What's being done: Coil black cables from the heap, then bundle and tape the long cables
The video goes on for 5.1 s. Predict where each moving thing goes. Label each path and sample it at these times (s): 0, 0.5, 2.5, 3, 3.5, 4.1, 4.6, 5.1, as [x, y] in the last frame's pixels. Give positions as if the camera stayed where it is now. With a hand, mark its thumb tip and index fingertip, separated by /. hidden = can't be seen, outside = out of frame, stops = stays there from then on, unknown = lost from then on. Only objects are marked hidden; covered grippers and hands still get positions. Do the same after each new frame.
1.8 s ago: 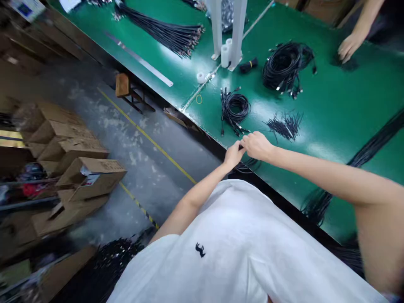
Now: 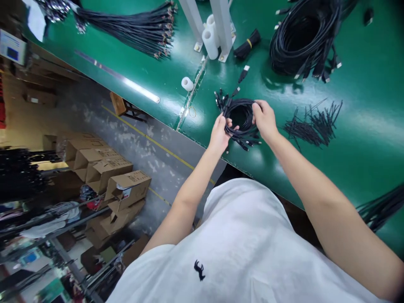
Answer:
black USB cable: hidden hidden outside [261, 284] [238, 273] [258, 283] [261, 289] [256, 277]
left hand: [224, 114]/[227, 110] [222, 113]/[222, 112] [261, 238]/[259, 237] [254, 295]/[252, 284] [222, 263]/[226, 252] outside/[261, 296] outside [249, 283]/[257, 297]

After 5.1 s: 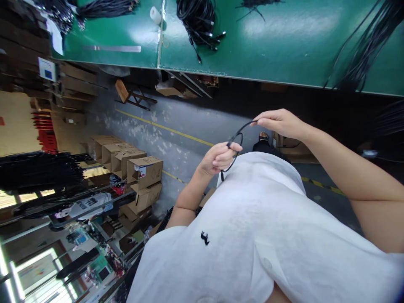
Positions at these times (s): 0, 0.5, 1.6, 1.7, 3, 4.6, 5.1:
black USB cable: [235, 143] [228, 140] [220, 145] [243, 152] [212, 142] [218, 140] [246, 149]
left hand: [223, 139]/[231, 147] [225, 136]/[231, 141] [227, 137]/[232, 139] [250, 157]/[252, 162] [221, 138]/[226, 143] [211, 134]/[218, 131] [240, 159]/[245, 164]
right hand: [258, 121]/[254, 124] [253, 164]/[251, 164] unknown

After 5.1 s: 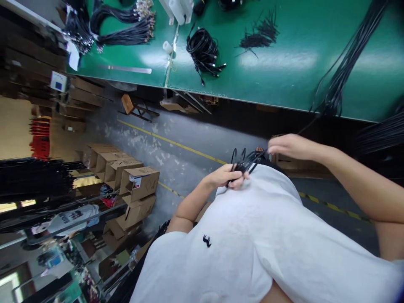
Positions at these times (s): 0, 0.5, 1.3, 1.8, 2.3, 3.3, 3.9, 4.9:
black USB cable: [245, 162] [213, 152] [229, 155] [232, 160] [223, 154] [221, 135] [227, 119] [229, 103]
black twist tie: hidden hidden hidden hidden hidden hidden [269, 56] [255, 128]
left hand: [239, 171]/[243, 176] [219, 149]/[222, 150] [228, 155]/[231, 156] [226, 165]/[228, 167] [221, 161]/[225, 165] [225, 139]/[225, 147] [231, 114]/[232, 129] [236, 102]/[234, 113]

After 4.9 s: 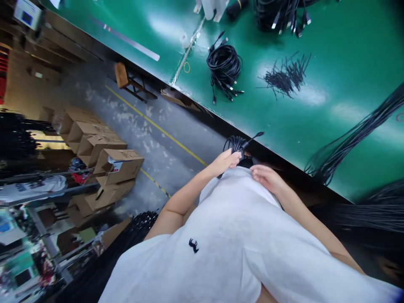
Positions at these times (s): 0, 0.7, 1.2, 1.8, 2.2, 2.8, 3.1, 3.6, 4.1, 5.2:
black USB cable: [236, 147] [236, 159] [224, 154] [227, 162] [226, 159] [223, 139] [233, 144] [241, 132] [248, 134] [253, 130]
black twist tie: [252, 171] [242, 164] [233, 161] hidden hidden [228, 131] hidden hidden hidden hidden
left hand: [243, 151]/[238, 158] [241, 163]/[242, 170] [233, 163]/[231, 165] [238, 160]/[232, 161] [239, 153]/[232, 153] [227, 136]/[225, 128] [232, 149]/[238, 132] [237, 145]/[239, 135] [251, 149]/[253, 143] [243, 128]/[244, 135]
right hand: [254, 169]/[251, 167] [238, 164]/[241, 166] [233, 161]/[232, 164] [235, 161]/[228, 159] [236, 155]/[235, 154] [232, 133]/[235, 135] [233, 145]/[234, 145] [241, 137]/[242, 137] [247, 132]/[248, 132] [257, 138]/[255, 140]

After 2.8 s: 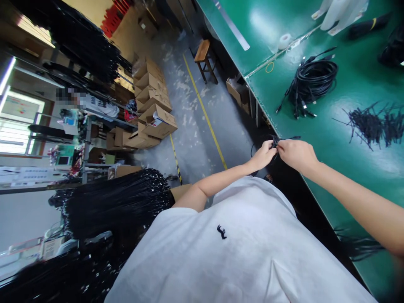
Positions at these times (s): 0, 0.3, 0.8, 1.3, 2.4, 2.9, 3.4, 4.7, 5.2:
black USB cable: [268, 149] [276, 158] [292, 152] [296, 158] [307, 156] [309, 132] [315, 77] stops
black USB cable: hidden hidden hidden hidden hidden hidden hidden [325, 234] [234, 270]
left hand: [273, 148]/[274, 140] [272, 162]/[288, 150] [279, 161]/[286, 153] [290, 173]/[295, 169] [296, 149]/[292, 156] [290, 119]/[292, 126] [300, 78]/[298, 71] [272, 219]/[286, 216] [253, 202]/[247, 200]
right hand: [281, 148]/[281, 152] [274, 159]/[274, 160] [286, 157]/[286, 157] [296, 156]/[295, 157] [305, 166]/[300, 167] [326, 129]/[319, 138] [327, 77]/[328, 81] [307, 231]/[298, 227] unknown

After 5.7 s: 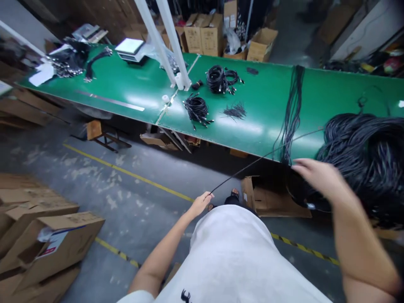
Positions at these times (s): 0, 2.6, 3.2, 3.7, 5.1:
black USB cable: [252, 163] [214, 175] [233, 195] [208, 180] [194, 175]
left hand: [214, 195]/[215, 197] [206, 171]/[212, 172] [235, 196]/[235, 205] [192, 170]/[199, 162] [199, 174]/[201, 169]

